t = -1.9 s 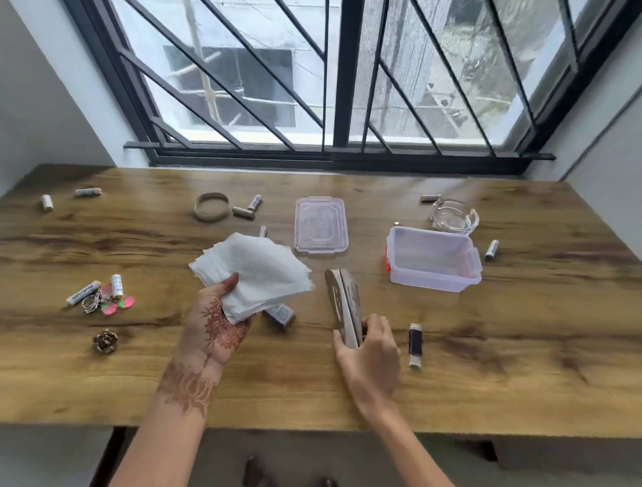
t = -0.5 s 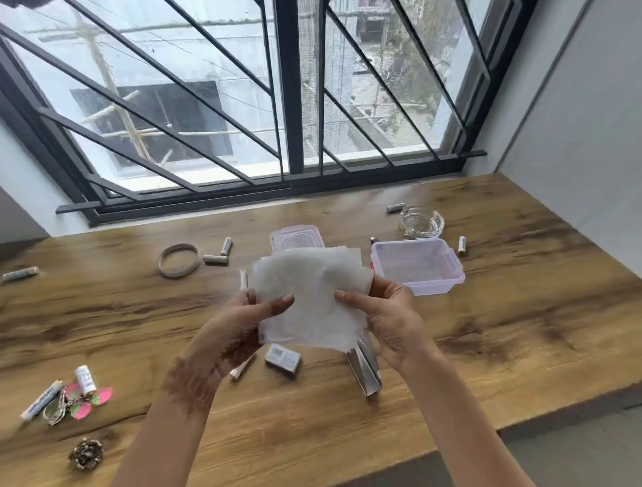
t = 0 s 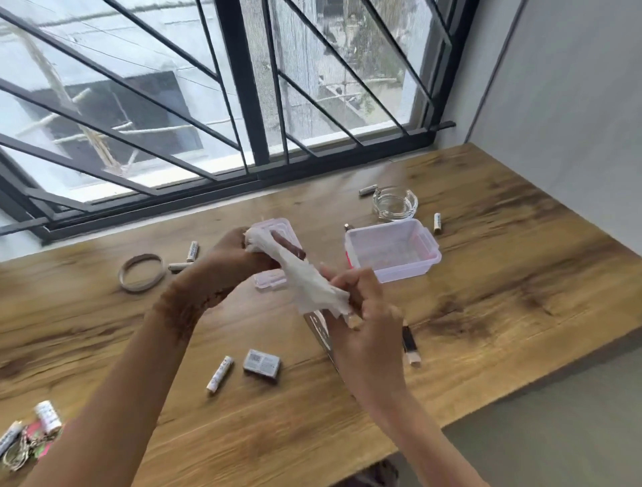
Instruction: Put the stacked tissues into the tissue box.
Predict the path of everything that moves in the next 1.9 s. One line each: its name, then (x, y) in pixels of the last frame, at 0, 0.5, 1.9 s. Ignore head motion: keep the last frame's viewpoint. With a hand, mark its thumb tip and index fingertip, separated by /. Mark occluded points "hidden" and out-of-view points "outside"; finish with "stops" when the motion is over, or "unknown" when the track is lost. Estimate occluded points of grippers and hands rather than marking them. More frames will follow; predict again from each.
stack of white tissues: (301, 276) (303, 310) (324, 325)
left hand: (286, 265)/(291, 254) (313, 285)/(301, 281) (301, 299)/(319, 286)

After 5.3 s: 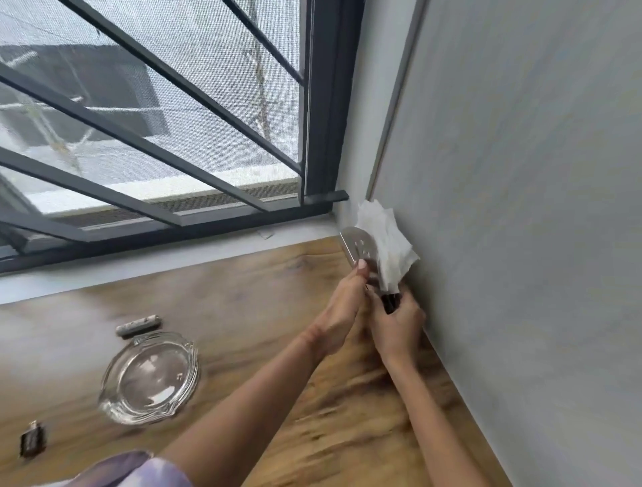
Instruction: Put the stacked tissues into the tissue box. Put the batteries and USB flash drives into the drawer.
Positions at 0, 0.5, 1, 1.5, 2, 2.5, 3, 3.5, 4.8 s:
small black USB adapter: (32, 440) (32, 440) (32, 440) (32, 440) (32, 440) outside outside outside hidden
right hand: (370, 287)/(376, 274) (363, 287)/(387, 267) (259, 416)/(294, 375) outside outside/(18, 439) (22, 440)/(26, 450) outside outside outside

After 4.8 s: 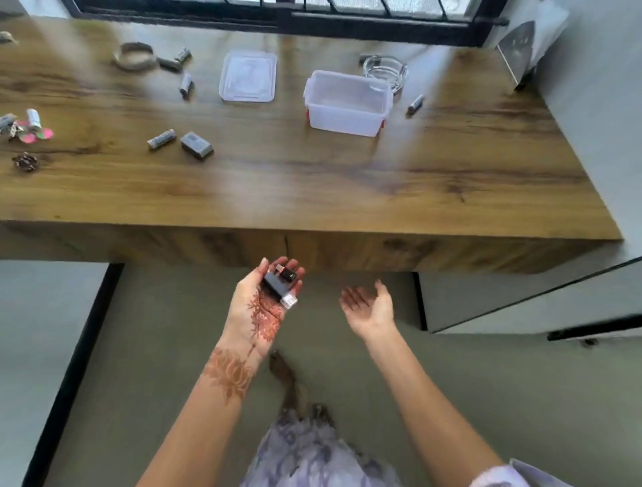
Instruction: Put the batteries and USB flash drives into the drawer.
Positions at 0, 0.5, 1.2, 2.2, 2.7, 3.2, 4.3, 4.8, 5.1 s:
small black USB adapter: (287, 274) (295, 285) (303, 290) (299, 300) (297, 317) (311, 317) (321, 302) (322, 309) (322, 309)
long black USB flash drive: (279, 289) (286, 301) (293, 306) (287, 317) (285, 334) (297, 314) (301, 295) (302, 308) (302, 308)
wooden drawer: (421, 253) (417, 253) (380, 274) (387, 303) (390, 331) (391, 323) stops
left hand: (270, 258)/(289, 257) (275, 272)/(297, 270) (281, 276)/(304, 275) (280, 281)/(299, 275) (270, 300)/(297, 295) (308, 309)/(314, 309) (310, 301)/(295, 289) (292, 301)/(286, 291) (315, 370)/(290, 335)
right hand: (371, 279)/(348, 286) (395, 262)/(357, 265) (366, 302)/(344, 315) (322, 356)/(351, 325) (331, 399)/(352, 382) (309, 318)/(311, 308) (313, 310)/(324, 309) (327, 303)/(335, 301) (338, 370)/(360, 329)

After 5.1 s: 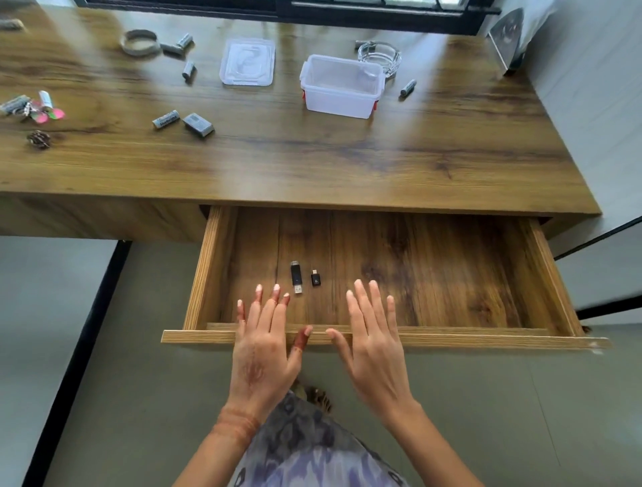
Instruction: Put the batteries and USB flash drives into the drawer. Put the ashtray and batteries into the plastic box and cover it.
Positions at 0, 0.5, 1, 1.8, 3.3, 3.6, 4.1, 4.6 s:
wooden drawer: (381, 283) (380, 275) (374, 240) (409, 217) hidden hidden hidden hidden
clear glass ashtray: (378, 58) (378, 58) (378, 58) (378, 58) (378, 58) (380, 58) (401, 33) (469, 40)
left hand: (308, 325)/(285, 297) (316, 326)/(280, 278) (311, 271)/(287, 211) (282, 214)/(291, 186) (356, 27)/(345, 25) (364, 33)/(362, 59) outside/(389, 29) (465, 13)/(468, 38)
right hand: (329, 325)/(350, 291) (324, 327)/(357, 281) (325, 258)/(354, 211) (358, 208)/(357, 187) (395, 23)/(402, 39) (403, 46)/(390, 52) (422, 26)/(422, 31) (489, 35)/(488, 25)

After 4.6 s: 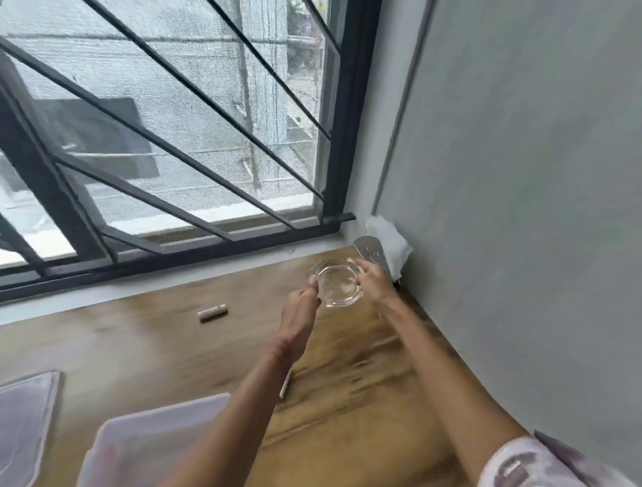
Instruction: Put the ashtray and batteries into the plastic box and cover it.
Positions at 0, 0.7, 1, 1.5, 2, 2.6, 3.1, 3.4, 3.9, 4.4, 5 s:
white AA battery: (286, 384) (286, 384) (286, 384) (286, 384) (281, 370) (209, 311) (210, 319) (165, 356) (131, 478) stops
white AA battery: (213, 313) (213, 313) (213, 313) (213, 313) (213, 313) (213, 313) (196, 336) (182, 356) (149, 466) (144, 474) (144, 474)
left hand: (322, 277)/(336, 295) (329, 268)/(341, 287) (325, 272)/(340, 290) (221, 335)/(231, 325) (108, 431)/(123, 404) (94, 458)/(85, 436) (99, 455)/(93, 436) (103, 466)/(97, 445) (99, 482)/(95, 456) outside/(93, 458) outside
right hand: (357, 282)/(351, 262) (346, 274)/(350, 262) (342, 267)/(350, 247) (284, 348)/(296, 340) (279, 371)/(286, 370) (214, 314)/(210, 307) (215, 314)/(217, 315) (161, 362)/(170, 351) (133, 474)/(145, 472) (153, 455)/(158, 435) outside

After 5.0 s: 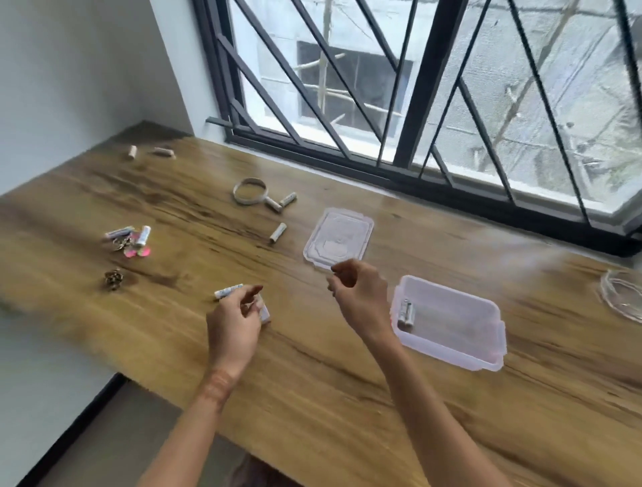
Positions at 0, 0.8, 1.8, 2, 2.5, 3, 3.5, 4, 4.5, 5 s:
white AA battery: (229, 291) (234, 253) (277, 211) (311, 230) (415, 283) (452, 303) (429, 317) stops
white AA battery: (278, 232) (276, 226) (307, 246) (329, 247) (419, 298) (457, 309) (438, 317) stops
white AA battery: (272, 204) (272, 204) (274, 210) (306, 231) (406, 283) (444, 302) (421, 315) stops
left hand: (257, 300)/(260, 284) (232, 252)/(235, 248) (277, 208)/(279, 207) (311, 236)/(313, 233) (417, 286)/(426, 288) (448, 275)/(442, 307) (422, 326)/(400, 269) (424, 324)/(403, 269) (355, 277)/(341, 244) (246, 228)/(244, 210)
right hand: (330, 275)/(330, 268) (276, 227)/(282, 227) (300, 248)/(307, 243) (323, 246)/(326, 241) (414, 279)/(421, 284) (434, 297)/(435, 299) (425, 308)/(433, 322) (457, 318)/(448, 323) (377, 243)/(382, 241) (277, 187)/(291, 197)

